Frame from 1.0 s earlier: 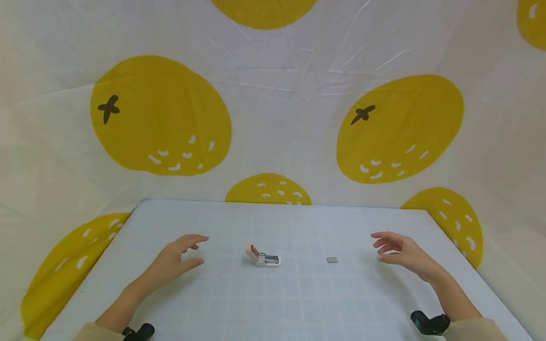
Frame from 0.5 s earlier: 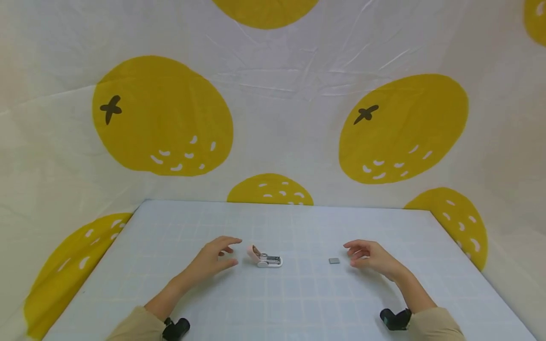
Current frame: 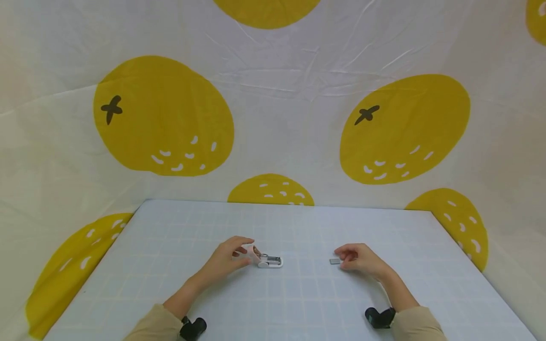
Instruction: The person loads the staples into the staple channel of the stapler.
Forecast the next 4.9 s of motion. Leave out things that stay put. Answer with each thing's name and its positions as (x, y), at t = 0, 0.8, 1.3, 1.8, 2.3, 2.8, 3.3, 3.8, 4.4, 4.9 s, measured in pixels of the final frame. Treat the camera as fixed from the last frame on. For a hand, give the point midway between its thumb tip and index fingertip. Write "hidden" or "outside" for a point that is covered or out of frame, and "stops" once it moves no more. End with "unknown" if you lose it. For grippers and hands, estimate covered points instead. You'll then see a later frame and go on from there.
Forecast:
silver strip of staples: (335, 260) (335, 262) (335, 262) (330, 260) (329, 257) (325, 254) (320, 252) (309, 251) (290, 254) (275, 257)
right hand: (339, 263) (337, 267) (336, 266) (334, 264) (331, 262) (328, 258) (322, 256) (311, 254) (290, 257) (277, 260)

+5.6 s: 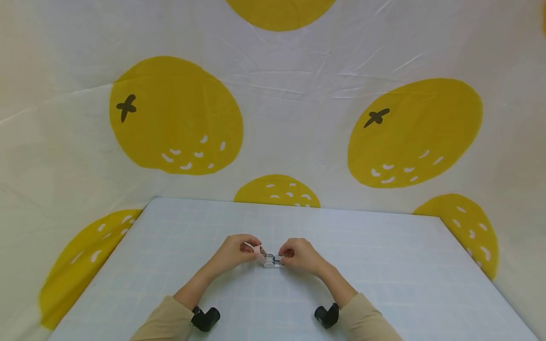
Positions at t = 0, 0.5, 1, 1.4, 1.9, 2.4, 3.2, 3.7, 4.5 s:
small pink and white stapler: (269, 259) (268, 259) (268, 259) (268, 259) (268, 259) (268, 259) (271, 258) (274, 258) (280, 259)
left hand: (258, 253) (258, 253) (258, 253) (258, 252) (258, 252) (259, 252) (260, 252) (271, 250) (284, 258)

